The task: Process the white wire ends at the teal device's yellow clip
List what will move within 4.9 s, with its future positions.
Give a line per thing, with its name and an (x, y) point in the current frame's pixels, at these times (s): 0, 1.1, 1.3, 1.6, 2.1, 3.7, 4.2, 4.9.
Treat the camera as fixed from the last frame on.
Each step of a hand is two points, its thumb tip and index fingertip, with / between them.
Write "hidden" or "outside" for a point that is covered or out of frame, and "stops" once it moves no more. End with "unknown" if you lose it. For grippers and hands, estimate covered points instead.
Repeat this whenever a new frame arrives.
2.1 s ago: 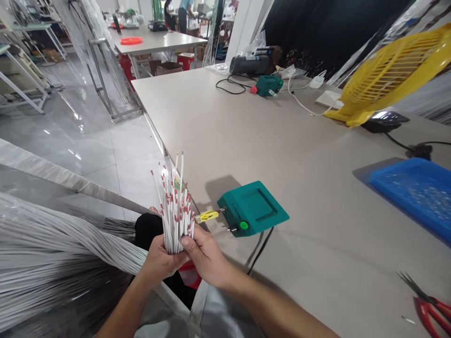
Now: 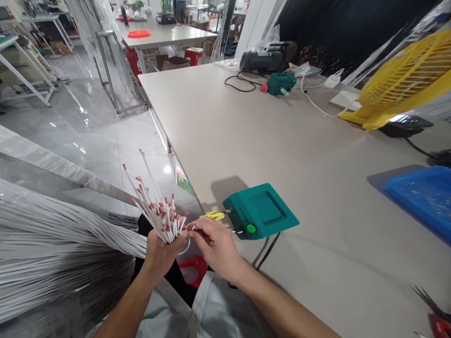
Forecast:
bundle of white wires with red tips: (165, 223) (166, 229) (168, 229) (169, 229) (178, 228) (166, 230) (162, 237) (168, 233)
left hand: (188, 231)/(186, 223) (191, 240)/(186, 239) (192, 243)/(187, 243) (190, 246)/(188, 248) (196, 248)/(191, 251) (190, 238)/(187, 234) (189, 244)/(188, 246) (193, 248)/(190, 248)
right hand: (193, 231)/(188, 233) (189, 235)/(185, 233) (188, 232)/(187, 239) (194, 241)/(190, 247) (200, 255)/(200, 258) (208, 249)/(204, 251) (192, 238)/(191, 242) (191, 238)/(188, 243)

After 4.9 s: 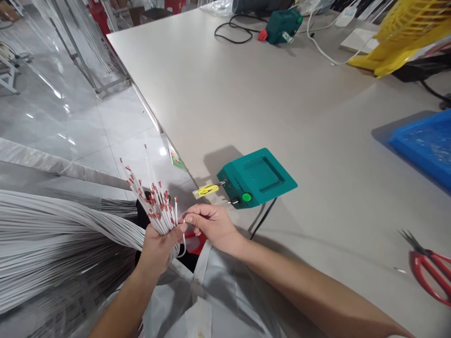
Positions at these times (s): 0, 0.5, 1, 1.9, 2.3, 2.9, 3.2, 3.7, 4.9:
bundle of white wires with red tips: (160, 213) (157, 216) (160, 218) (164, 215) (165, 204) (172, 190) (173, 190) (175, 193) (162, 206)
left hand: (187, 224)/(184, 224) (183, 224)/(183, 226) (186, 227)/(187, 228) (190, 224)/(187, 233) (188, 212)/(186, 202) (194, 199)/(191, 188) (195, 200)/(191, 190) (197, 201)/(193, 193) (185, 212)/(184, 219)
right hand: (184, 215)/(182, 220) (193, 228)/(192, 229) (191, 221)/(184, 224) (194, 223)/(188, 224) (216, 195)/(209, 187) (215, 184)/(215, 189) (215, 183)/(217, 190) (211, 194)/(205, 177) (193, 216)/(187, 216)

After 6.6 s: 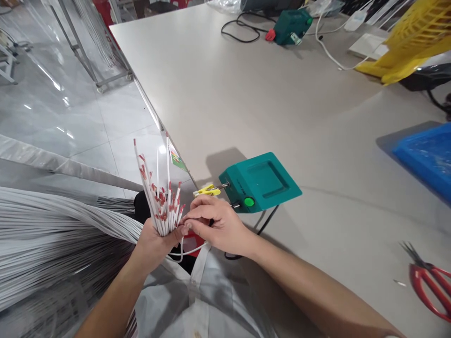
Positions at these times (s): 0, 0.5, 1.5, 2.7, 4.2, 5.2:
bundle of white wires with red tips: (164, 214) (163, 211) (146, 216) (159, 213) (172, 192) (155, 205)
left hand: (191, 231)/(184, 231) (186, 228)/(182, 231) (179, 227)/(175, 226) (186, 225)/(185, 225) (196, 204)/(191, 191) (183, 216)/(181, 220)
right hand: (188, 220)/(183, 226) (193, 234)/(193, 235) (177, 220)/(177, 223) (190, 220)/(185, 222) (217, 186)/(218, 191) (196, 217)/(188, 204)

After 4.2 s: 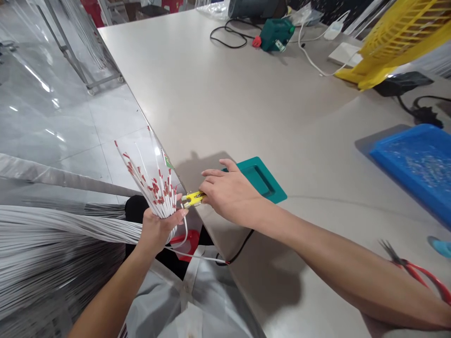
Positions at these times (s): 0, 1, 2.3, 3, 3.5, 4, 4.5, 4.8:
bundle of white wires with red tips: (161, 199) (142, 214) (145, 216) (137, 213) (148, 215) (110, 205) (48, 208) (74, 213)
left hand: (185, 211)/(181, 197) (171, 225)/(169, 228) (170, 230)/(168, 230) (161, 222)/(160, 226) (172, 233)/(171, 228) (137, 211)/(134, 213) (91, 209)/(91, 219) (113, 227)/(113, 231)
right hand: (206, 192)/(207, 196) (183, 226)/(175, 213) (174, 219)/(177, 232) (177, 219)/(182, 230) (170, 222)/(171, 231) (194, 255)/(186, 256) (200, 279)/(191, 263) (155, 264)/(149, 228)

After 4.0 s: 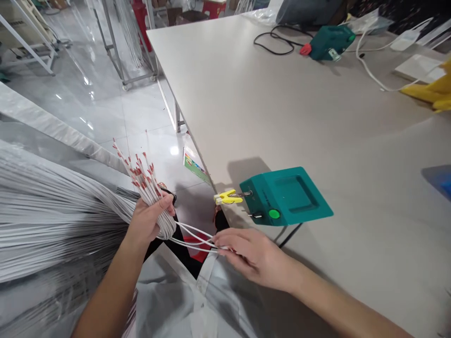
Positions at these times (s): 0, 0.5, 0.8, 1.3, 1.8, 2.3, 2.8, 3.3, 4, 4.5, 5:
bundle of white wires with red tips: (149, 187) (109, 176) (126, 185) (15, 214) (170, 195) (174, 202) (147, 186) (153, 192) (166, 195) (167, 194) (148, 180)
left hand: (172, 197)/(168, 199) (141, 185)/(138, 194) (157, 205)/(155, 209) (83, 255)/(89, 245) (189, 215)/(185, 214) (190, 220)/(191, 214) (170, 203)/(169, 199) (174, 207)/(174, 200) (185, 212)/(185, 210) (187, 213)/(185, 211) (172, 193)/(169, 192)
right hand: (224, 251)/(215, 249) (222, 277)/(213, 259) (183, 250)/(178, 216) (171, 223)/(173, 214) (187, 207)/(179, 204) (186, 210)/(178, 210) (198, 220)/(191, 223) (173, 231)/(169, 226) (178, 226)/(178, 232) (196, 203)/(190, 209) (217, 252)/(206, 248)

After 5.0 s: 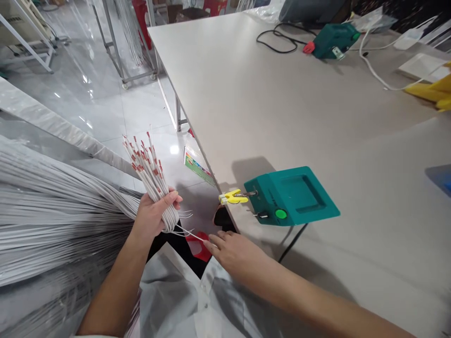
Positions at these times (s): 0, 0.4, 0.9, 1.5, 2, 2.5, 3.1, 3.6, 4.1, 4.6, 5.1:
bundle of white wires with red tips: (153, 180) (176, 194) (159, 189) (173, 197) (179, 201) (173, 201) (161, 202) (169, 204) (165, 202) (163, 204) (171, 206)
left hand: (177, 193)/(174, 192) (197, 218)/(193, 215) (186, 201)/(184, 203) (200, 208)/(199, 208) (203, 213)/(200, 213) (198, 216)/(196, 218) (191, 222)/(187, 221) (196, 217)/(196, 218) (195, 214)/(196, 216) (193, 215)/(194, 216) (200, 219)/(200, 220)
right hand: (221, 252)/(211, 247) (192, 207)/(188, 208) (206, 207)/(202, 216) (212, 209)/(201, 209) (207, 209)/(201, 214) (217, 212)/(207, 204) (197, 219)/(194, 221) (203, 213)/(196, 219) (217, 219)/(209, 223) (208, 214)/(204, 223) (205, 210)/(201, 221)

